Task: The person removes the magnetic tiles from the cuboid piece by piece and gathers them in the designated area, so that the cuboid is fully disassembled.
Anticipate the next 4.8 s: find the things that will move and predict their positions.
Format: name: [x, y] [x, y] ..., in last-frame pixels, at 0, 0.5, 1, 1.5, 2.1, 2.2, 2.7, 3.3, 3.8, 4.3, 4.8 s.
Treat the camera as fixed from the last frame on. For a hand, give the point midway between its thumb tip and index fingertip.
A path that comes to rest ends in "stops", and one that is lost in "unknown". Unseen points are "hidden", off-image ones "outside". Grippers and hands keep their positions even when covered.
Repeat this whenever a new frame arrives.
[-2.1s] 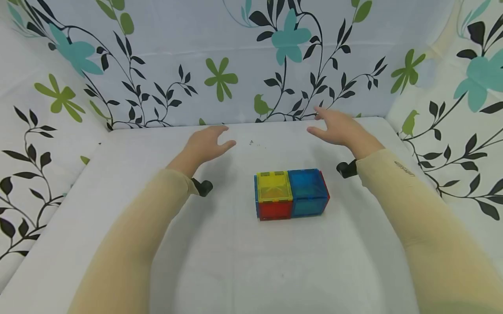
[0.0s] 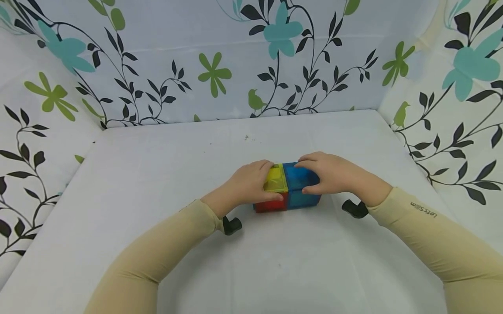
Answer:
blue square magnetic tile: [299, 176] [299, 176] [299, 176] [299, 176] [301, 175] [301, 175] [302, 175] [302, 171] [301, 166] [301, 159] [300, 152]

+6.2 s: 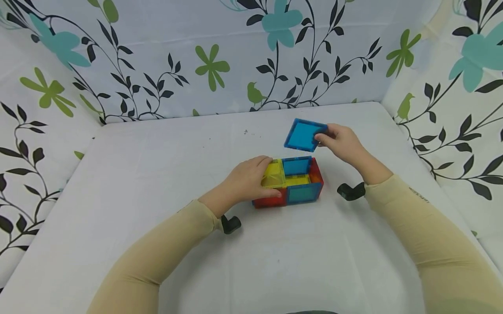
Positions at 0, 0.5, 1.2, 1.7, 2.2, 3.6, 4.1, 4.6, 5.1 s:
blue square magnetic tile: [305, 135] [335, 119] [324, 133] [316, 134] stops
right hand: [311, 136] [341, 114] [331, 128] [324, 131] [322, 135] [306, 152] [308, 160] [307, 163] [307, 167]

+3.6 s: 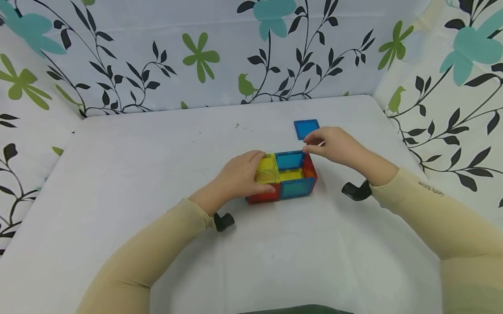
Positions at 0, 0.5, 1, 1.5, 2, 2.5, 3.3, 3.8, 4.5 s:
red square magnetic tile: [310, 167] [310, 167] [310, 169] [310, 169] [310, 168] [312, 168] [322, 173] [322, 176] [338, 159]
right hand: [299, 147] [302, 156] [300, 158] [300, 163] [303, 167] [306, 166] [321, 170] [325, 176] [343, 156]

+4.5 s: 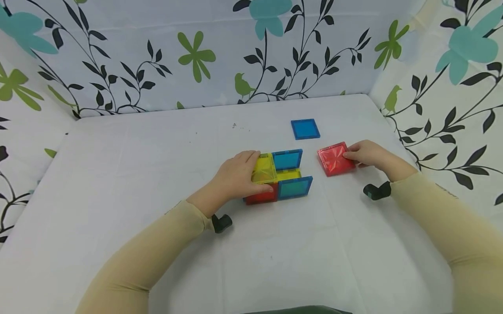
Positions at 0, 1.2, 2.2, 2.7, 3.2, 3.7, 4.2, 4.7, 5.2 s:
red square magnetic tile: [336, 159] [333, 126] stops
right hand: [340, 155] [342, 125] [344, 124] [338, 122] [316, 139] [306, 163] [300, 182] [302, 182] [309, 177]

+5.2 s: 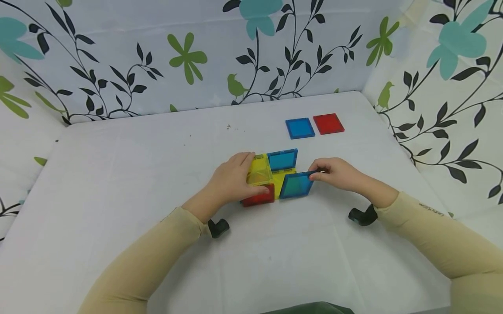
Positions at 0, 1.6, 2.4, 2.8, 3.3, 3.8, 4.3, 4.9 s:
blue square magnetic tile: [297, 184] hidden [353, 118] stops

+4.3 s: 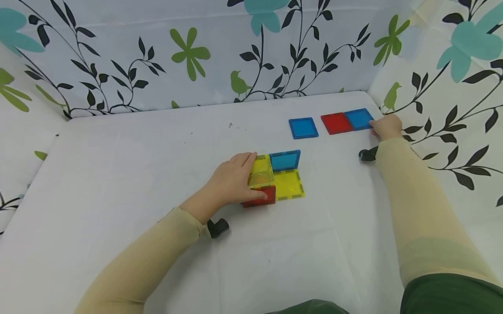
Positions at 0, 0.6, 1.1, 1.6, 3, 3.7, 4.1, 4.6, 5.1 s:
blue square magnetic tile: [284, 160] [284, 160] [285, 160] [301, 150] [311, 158] stops
right hand: [370, 124] [314, 123] [287, 153] [309, 144] [324, 164] [308, 163] [285, 183] [284, 186] [289, 180]

